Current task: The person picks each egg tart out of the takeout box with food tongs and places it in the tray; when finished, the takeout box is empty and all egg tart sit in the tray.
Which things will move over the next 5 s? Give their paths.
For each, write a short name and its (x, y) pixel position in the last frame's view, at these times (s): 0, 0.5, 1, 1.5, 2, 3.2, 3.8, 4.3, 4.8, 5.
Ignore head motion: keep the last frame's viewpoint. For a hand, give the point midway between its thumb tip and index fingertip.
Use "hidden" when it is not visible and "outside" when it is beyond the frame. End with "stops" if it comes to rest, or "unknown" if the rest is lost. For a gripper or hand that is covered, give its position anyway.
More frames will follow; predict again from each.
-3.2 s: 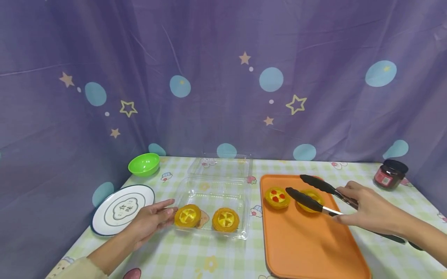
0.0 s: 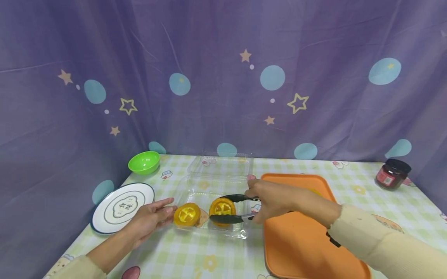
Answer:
black and steel food tongs: (254, 208) (259, 200) (270, 199) (290, 201) (312, 209) (330, 241) (330, 231) (312, 217) (281, 206) (269, 205)
yellow egg tart: (222, 210) (224, 201) (231, 197) (248, 196) (267, 201) (285, 233) stops
right hand: (248, 213) (248, 201) (257, 200) (276, 200) (294, 211) (313, 239) (314, 226) (293, 216) (266, 205) (254, 204)

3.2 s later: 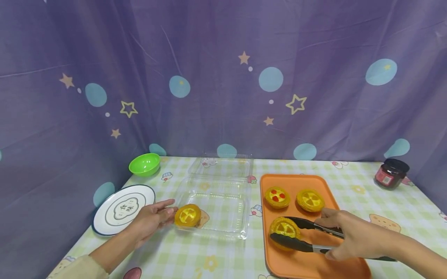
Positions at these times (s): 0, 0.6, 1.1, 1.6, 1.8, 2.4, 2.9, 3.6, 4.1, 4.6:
black and steel food tongs: (329, 240) (329, 230) (311, 217) (280, 206) (268, 205) (245, 202) (231, 208) (228, 211) (231, 209) (251, 200)
yellow egg tart: (187, 216) (187, 216) (187, 216) (187, 216) (187, 216) (187, 216) (187, 216) (187, 216) (188, 214) (204, 202)
right hand: (312, 238) (313, 226) (293, 216) (265, 205) (254, 204) (230, 202) (220, 211) (217, 215) (220, 212) (235, 203)

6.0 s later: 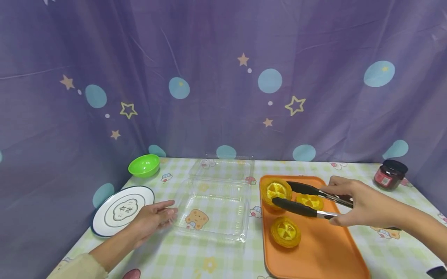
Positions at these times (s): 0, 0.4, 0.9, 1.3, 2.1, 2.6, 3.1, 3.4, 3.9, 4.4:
black and steel food tongs: (335, 208) (360, 218) (376, 235) (377, 243) (380, 235) (376, 222) (376, 216) (376, 210) (380, 210) (381, 216)
yellow egg tart: (277, 193) (299, 199) (314, 213) (316, 225) stops
right hand: (318, 206) (344, 218) (362, 232) (363, 238) (370, 233) (364, 218) (365, 213) (369, 206) (377, 203) (380, 212)

